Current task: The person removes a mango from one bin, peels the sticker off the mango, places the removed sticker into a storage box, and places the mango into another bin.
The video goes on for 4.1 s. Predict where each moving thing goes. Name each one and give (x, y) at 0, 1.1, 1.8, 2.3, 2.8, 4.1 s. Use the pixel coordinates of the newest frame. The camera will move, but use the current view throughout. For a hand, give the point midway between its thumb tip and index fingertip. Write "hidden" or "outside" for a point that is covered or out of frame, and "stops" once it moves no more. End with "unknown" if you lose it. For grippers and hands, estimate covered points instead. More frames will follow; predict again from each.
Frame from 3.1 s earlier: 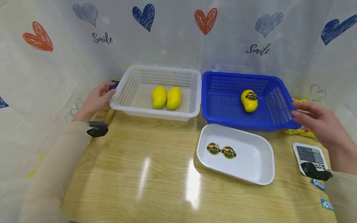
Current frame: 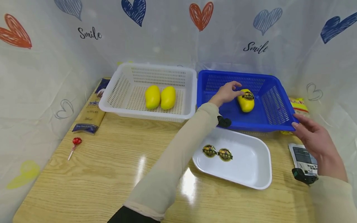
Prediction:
left hand: (242, 89) (248, 85) (249, 93) (250, 98) (249, 96) (253, 95)

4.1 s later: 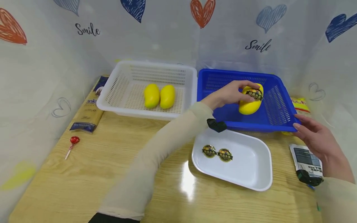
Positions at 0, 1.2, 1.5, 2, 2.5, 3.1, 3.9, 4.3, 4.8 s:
yellow mango: (251, 100) (168, 146) stops
round black and gold sticker: (254, 95) (170, 143) stops
left hand: (255, 95) (170, 143) stops
right hand: (293, 120) (293, 119) (292, 119) (293, 117) (239, 119) (181, 132) (174, 139) (175, 139) (172, 139)

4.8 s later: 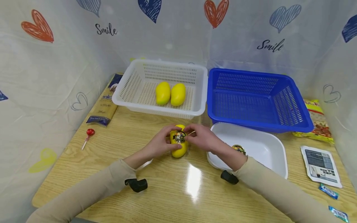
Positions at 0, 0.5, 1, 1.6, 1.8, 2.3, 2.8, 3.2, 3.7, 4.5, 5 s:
round black and gold sticker: (180, 138) (179, 138) (179, 138) (179, 138) (179, 138) (181, 135) (221, 127) (249, 134) (257, 142) (253, 148) (249, 143)
right hand: (182, 135) (182, 135) (182, 135) (181, 136) (180, 136) (180, 135) (216, 124) (245, 131) (253, 137) (247, 146) (244, 141)

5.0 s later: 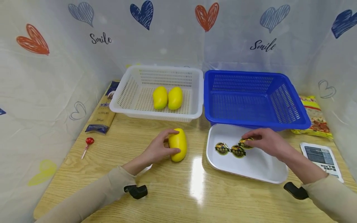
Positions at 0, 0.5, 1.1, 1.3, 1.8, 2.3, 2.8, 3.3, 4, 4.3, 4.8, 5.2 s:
round black and gold sticker: (247, 143) (249, 143) (254, 153) stops
left hand: (178, 142) (178, 141) (178, 142) (178, 142) (178, 142) (178, 142) (179, 142) (180, 142) (145, 113) (119, 99) (114, 99) (114, 99)
right hand: (242, 141) (243, 142) (250, 151) (251, 152) (255, 154) (255, 155) (250, 153) (252, 147) (222, 142) (206, 141) (189, 142) (180, 140)

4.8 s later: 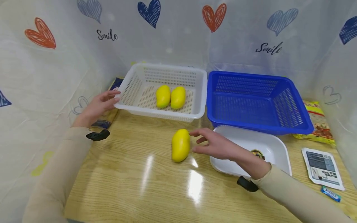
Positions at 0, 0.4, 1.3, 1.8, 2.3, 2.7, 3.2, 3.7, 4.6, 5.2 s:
yellow mango: (181, 146) (181, 146) (172, 139) (172, 138) (171, 138) (171, 146) (170, 124) (179, 90) (185, 89) (185, 90)
right hand: (191, 141) (181, 139) (168, 135) (168, 134) (166, 135) (165, 143) (166, 119) (175, 80) (180, 80) (181, 82)

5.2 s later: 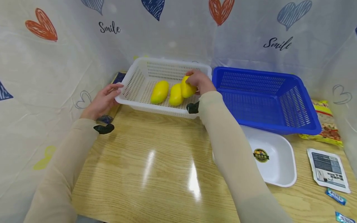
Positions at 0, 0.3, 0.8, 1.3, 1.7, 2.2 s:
yellow mango: (189, 87) (183, 86) (186, 91) (184, 95) (187, 94) (187, 94)
right hand: (185, 78) (180, 78) (182, 84) (181, 88) (189, 64) unknown

